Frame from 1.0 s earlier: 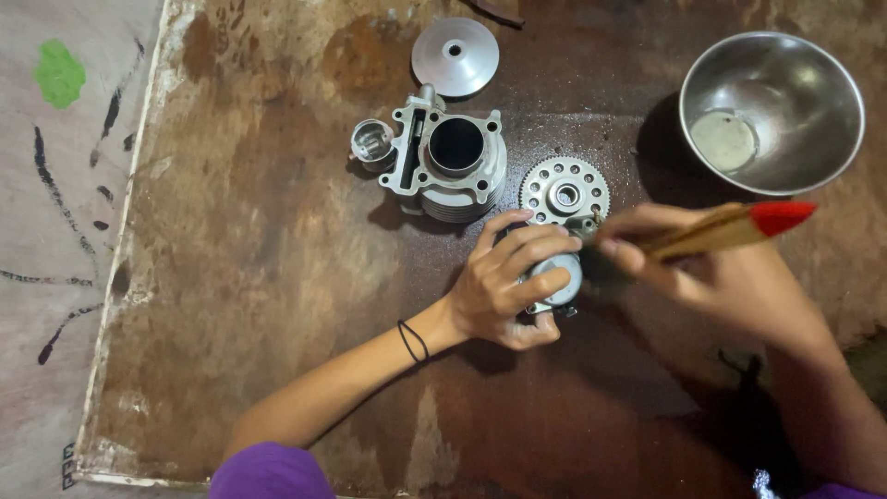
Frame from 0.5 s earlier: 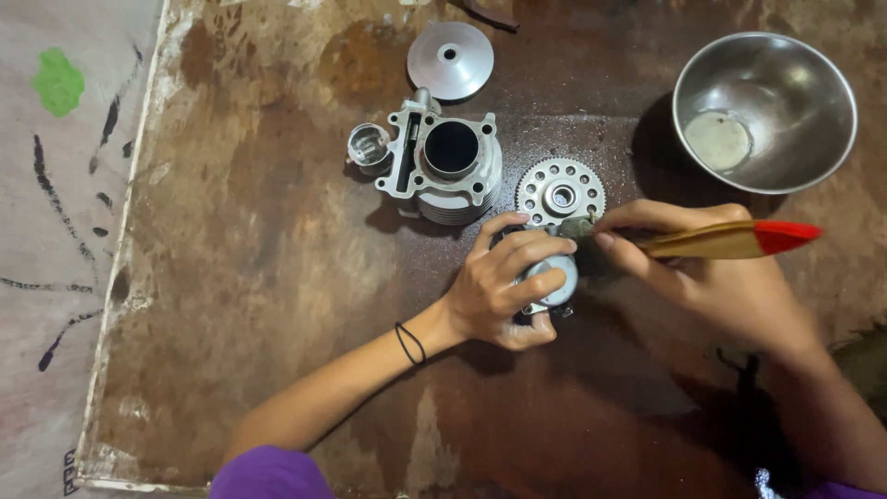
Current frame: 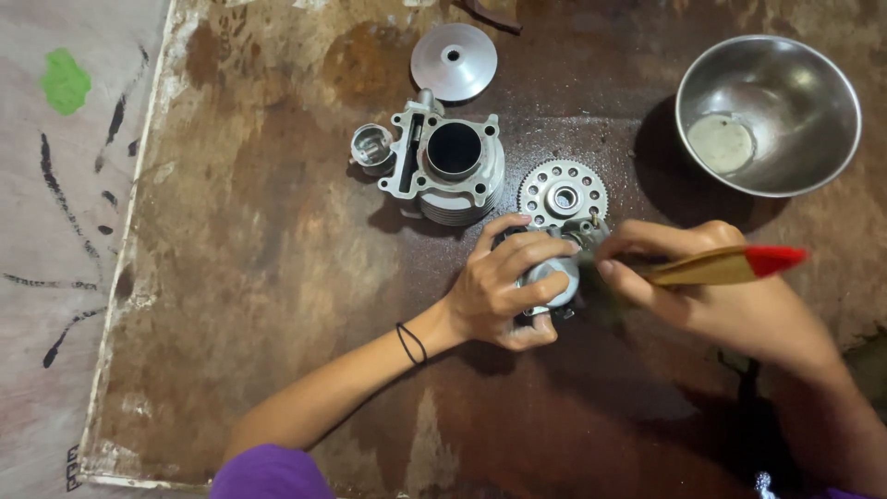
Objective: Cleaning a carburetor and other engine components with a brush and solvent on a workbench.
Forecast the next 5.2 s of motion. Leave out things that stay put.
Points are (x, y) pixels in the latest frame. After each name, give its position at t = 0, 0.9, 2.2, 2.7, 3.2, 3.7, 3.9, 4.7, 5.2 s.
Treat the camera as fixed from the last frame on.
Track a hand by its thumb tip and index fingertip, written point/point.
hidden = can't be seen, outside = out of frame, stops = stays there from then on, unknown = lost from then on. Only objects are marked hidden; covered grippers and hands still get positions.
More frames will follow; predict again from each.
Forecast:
wooden paintbrush with red tip: (690, 269) (686, 256) (694, 269) (715, 256) (699, 270) (703, 246) (697, 216) (700, 223) (697, 191)
metal carburetor with round cap: (550, 273) (547, 274) (550, 274) (550, 274) (549, 274) (549, 274) (548, 272) (552, 273) (551, 241)
left hand: (552, 315)/(559, 282) (551, 315)/(560, 280) (555, 317)/(562, 280) (553, 316)/(560, 282) (553, 317)/(561, 280) (549, 312)/(558, 279) (548, 312)/(559, 279) (552, 309)/(556, 239) (560, 287)/(554, 207)
right hand: (600, 269)/(606, 257) (607, 253)/(604, 241) (612, 258)/(608, 247) (614, 251)/(608, 238) (605, 264)/(604, 254) (617, 249)/(614, 239) (618, 225)/(613, 216) (622, 232)/(624, 228) (629, 190)/(624, 177)

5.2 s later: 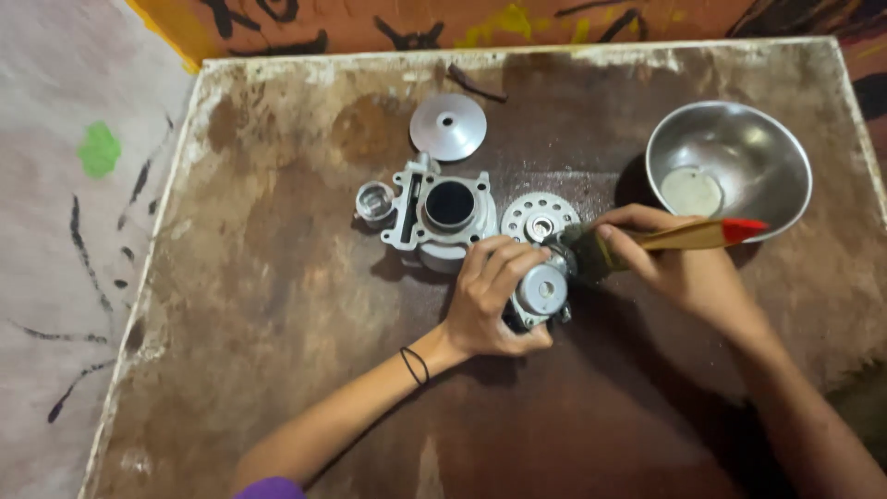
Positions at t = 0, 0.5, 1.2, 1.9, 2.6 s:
wooden paintbrush with red tip: (665, 240) (689, 251) (690, 261) (658, 292) (667, 307)
metal carburetor with round cap: (541, 284) (553, 298) (549, 291) stops
left hand: (551, 327)/(542, 255) (550, 349)/(554, 268) (541, 331)/(541, 255) stops
right hand: (607, 240)/(602, 229) (629, 256)/(620, 253) (623, 269)/(618, 259) (588, 298)/(588, 289) (595, 302)/(596, 290)

